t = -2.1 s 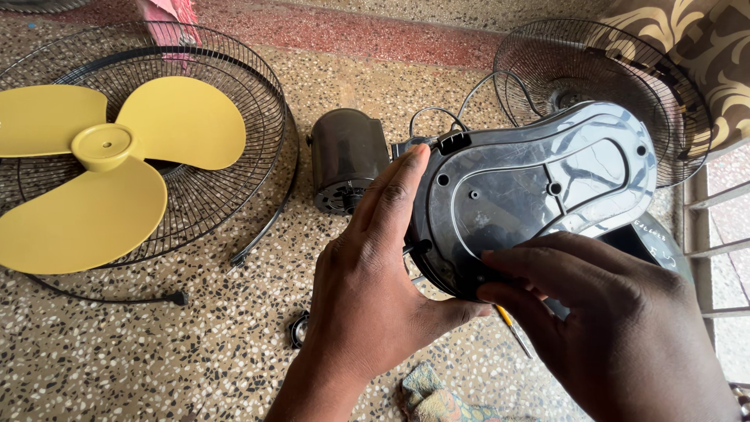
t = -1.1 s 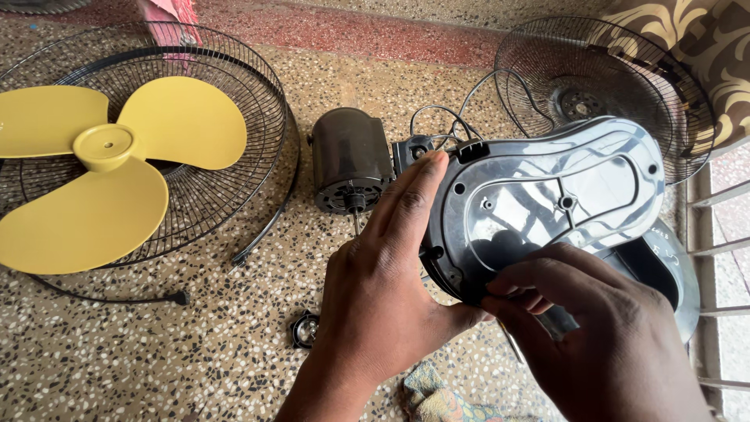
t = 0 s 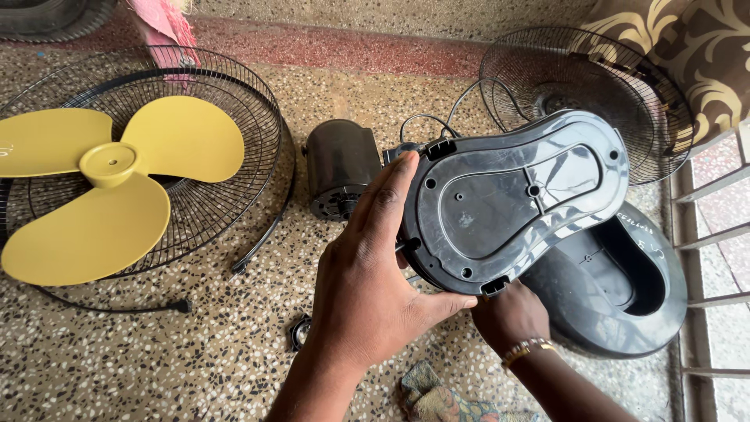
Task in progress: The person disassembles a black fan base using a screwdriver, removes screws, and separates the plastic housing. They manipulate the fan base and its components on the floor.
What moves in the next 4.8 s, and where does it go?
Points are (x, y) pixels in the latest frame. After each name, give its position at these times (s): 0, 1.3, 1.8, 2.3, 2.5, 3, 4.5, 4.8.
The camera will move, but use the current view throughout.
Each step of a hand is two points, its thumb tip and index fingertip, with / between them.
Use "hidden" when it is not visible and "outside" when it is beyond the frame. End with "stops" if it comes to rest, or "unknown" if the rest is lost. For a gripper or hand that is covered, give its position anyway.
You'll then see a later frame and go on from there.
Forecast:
black fan stand with oval base housing and motor: (516, 197) (532, 219) (534, 220) (537, 217) (540, 223) stops
yellow screwdriver with green handle: hidden (702, 370) (703, 376) (715, 399) (686, 405) outside (687, 401) outside
left hand: (472, 297)/(403, 149) (486, 310)/(420, 161) (483, 309)/(426, 164) (482, 305)/(428, 163) (482, 305)/(433, 163) (485, 308)/(435, 164) (489, 307)/(441, 170) (490, 310)/(442, 170)
right hand: (477, 296)/(488, 294) (743, 349)/(699, 308) (700, 342)/(690, 323) (629, 348)/(620, 317) (586, 349)/(607, 329) (570, 347)/(596, 328) (558, 340)/(553, 310) (560, 348)/(566, 321)

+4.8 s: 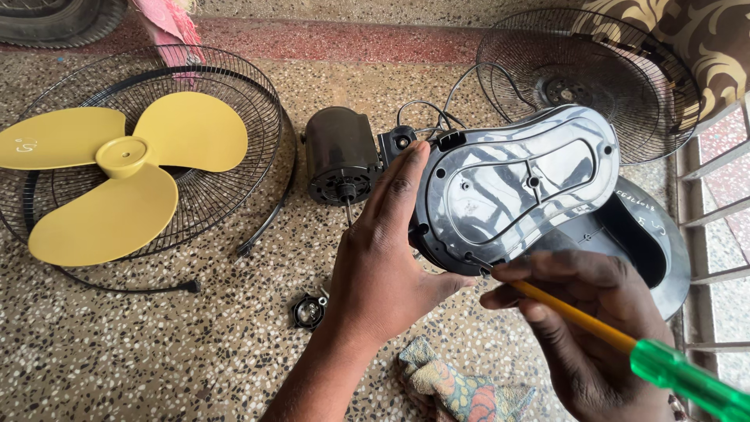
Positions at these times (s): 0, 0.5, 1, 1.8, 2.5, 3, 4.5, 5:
black fan stand with oval base housing and motor: (517, 188) (518, 189) (518, 189) (521, 192) (521, 194) (524, 193) (512, 231) (463, 229)
yellow screwdriver with green handle: (619, 341) (615, 311) (609, 322) (628, 334) (630, 317) (627, 308) (581, 292) (528, 282)
left hand: (472, 277)/(416, 142) (471, 280)/(417, 142) (473, 275)/(418, 143) (475, 276)/(417, 145) (474, 282)/(423, 148) (478, 280)/(425, 149) (448, 302)/(446, 198) (418, 256)/(397, 215)
right hand: (530, 304)/(537, 279) (531, 296)/(522, 268) (522, 295)/(513, 279) (514, 296)/(523, 276) (514, 286)/(511, 264) (501, 274)/(505, 260) (574, 226)/(554, 231) (510, 225)/(508, 237)

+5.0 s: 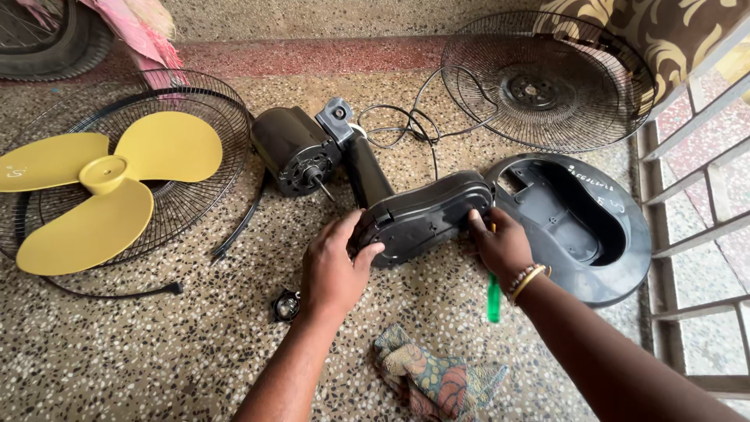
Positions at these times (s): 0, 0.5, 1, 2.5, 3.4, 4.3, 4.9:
yellow screwdriver with green handle: (492, 267) (495, 258) (512, 307) (482, 287) (471, 281) (470, 287) (474, 280)
left hand: (379, 247)/(358, 211) (371, 235)/(345, 207) (375, 236)/(348, 216) (358, 238)/(348, 195) (441, 191)/(417, 180) (443, 194)/(416, 195) (444, 200)/(416, 192)
right hand: (470, 215)/(472, 227) (463, 206)/(473, 213) (501, 285)/(489, 282) (490, 307)/(493, 301) (481, 296)/(471, 295) (471, 309)/(475, 307) (482, 299)/(482, 303)

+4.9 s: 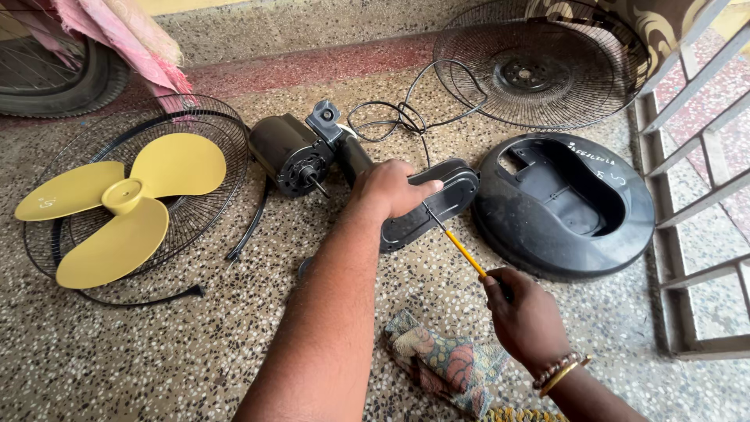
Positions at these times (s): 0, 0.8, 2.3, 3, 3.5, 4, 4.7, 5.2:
left hand: (438, 190)/(412, 185) (439, 190)/(409, 177) (435, 188)/(408, 176) (437, 189)/(408, 175) (434, 186)/(407, 171) (435, 185)/(407, 173) (432, 187)/(409, 181) (433, 187)/(405, 186)
right hand: (483, 282)/(485, 287) (482, 291)/(488, 290) (486, 281)/(501, 295) (477, 287)/(473, 297) (480, 279)/(487, 278) (472, 290)/(481, 288) (479, 284)/(489, 289) (473, 292)/(480, 297)

